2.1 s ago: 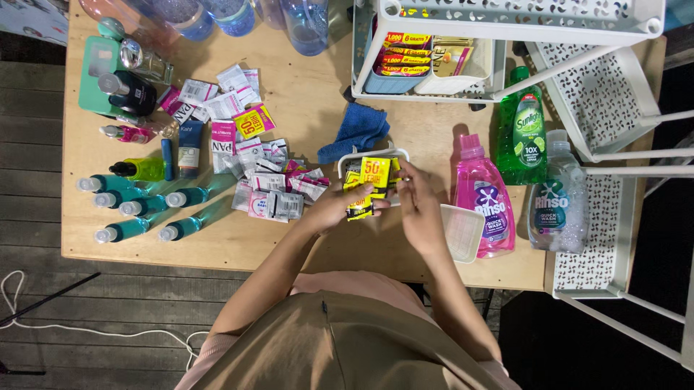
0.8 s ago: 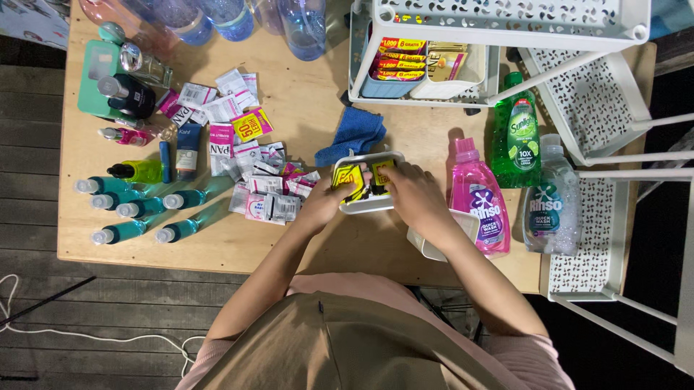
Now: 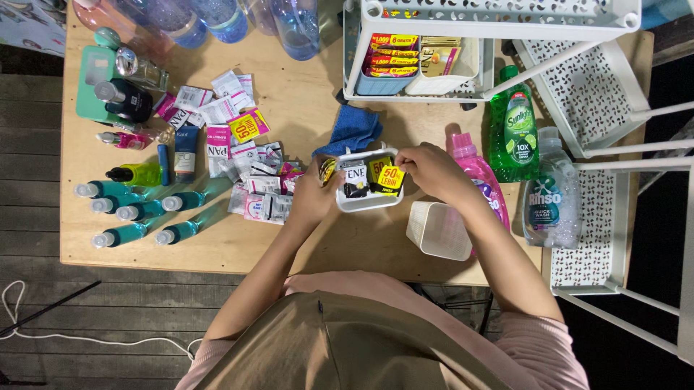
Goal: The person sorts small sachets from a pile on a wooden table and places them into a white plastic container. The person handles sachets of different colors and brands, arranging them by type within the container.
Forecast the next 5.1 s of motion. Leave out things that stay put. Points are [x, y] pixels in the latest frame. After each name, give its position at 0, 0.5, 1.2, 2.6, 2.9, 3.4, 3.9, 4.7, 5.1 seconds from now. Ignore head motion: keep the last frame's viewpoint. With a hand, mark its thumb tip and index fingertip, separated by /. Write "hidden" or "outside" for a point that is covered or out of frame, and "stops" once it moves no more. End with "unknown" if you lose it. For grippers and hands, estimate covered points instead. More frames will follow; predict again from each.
stack of yellow and black sachets: [326, 170] [324, 174] [366, 169] [342, 163] [362, 189] [362, 186] [360, 194] [365, 194] [372, 194]
left hand: [342, 172]/[334, 160] [335, 176]/[322, 160] [365, 179]/[360, 151] [345, 160]/[359, 144] [347, 158]/[379, 171] [347, 161]/[377, 168] [345, 164]/[376, 165] [359, 167]/[380, 179] [370, 174]/[375, 165]
right hand: [405, 164]/[400, 164] [397, 161]/[387, 159] [401, 169]/[396, 165] [397, 183]/[394, 168] [375, 188]/[371, 163] [367, 213]/[374, 158] [361, 223]/[364, 173] [362, 225]/[371, 175] [383, 184]/[373, 176]

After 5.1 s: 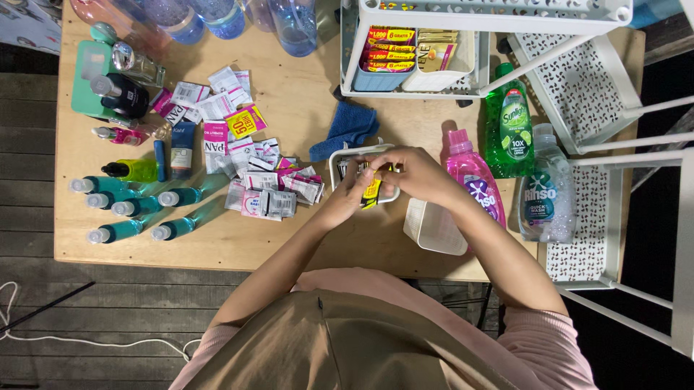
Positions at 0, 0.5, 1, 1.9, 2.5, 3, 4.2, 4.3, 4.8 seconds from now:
stack of yellow and black sachets: [372, 187] [381, 174] [379, 171] [385, 168] stops
left hand: [369, 168]/[374, 160] [365, 182]/[358, 164] [381, 192]/[375, 173] [331, 184]/[325, 155] [299, 184]/[294, 158] [254, 188]/[242, 167] [240, 159]/[241, 141] [242, 160]/[242, 142] [248, 161]/[245, 144]
right hand: [382, 178]/[373, 171] [389, 162]/[386, 160] [394, 164]/[386, 153] [375, 230]/[356, 208] [321, 209]/[315, 194] [283, 182]/[272, 167] [291, 166]/[279, 141] [286, 163]/[283, 143] [282, 154]/[281, 141]

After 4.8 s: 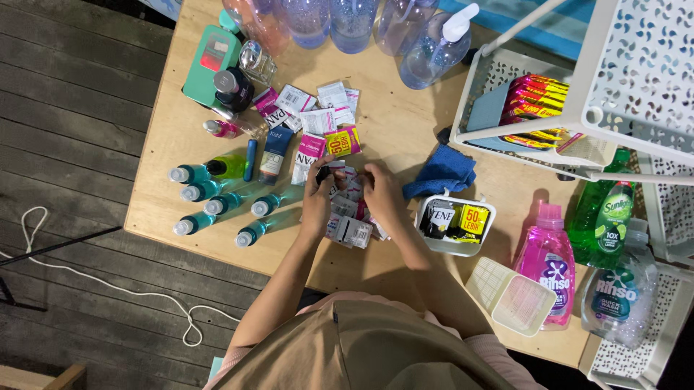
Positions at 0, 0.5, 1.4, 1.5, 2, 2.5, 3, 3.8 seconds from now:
small black and yellow Pantene sachet: [324, 174] [324, 177] [312, 209] [316, 209] [336, 206] [369, 212] [395, 227] [388, 224]
black and white Pantene sachet: [355, 232] [355, 232] [346, 233] [347, 226] [373, 208] [390, 213] [427, 223] [440, 233]
left hand: [331, 177]/[332, 159] [331, 179]/[331, 160] [322, 214]/[316, 194] [331, 234]/[321, 209] [354, 207]/[343, 185] [373, 202]/[387, 193] [397, 216]/[413, 199] [386, 206]/[396, 198]
right hand: [364, 176]/[366, 163] [368, 172]/[367, 166] [356, 254]/[357, 217] [361, 252]/[349, 215] [384, 217]/[376, 205] [400, 222]/[397, 218] [431, 236]/[436, 221] [445, 241]/[448, 226]

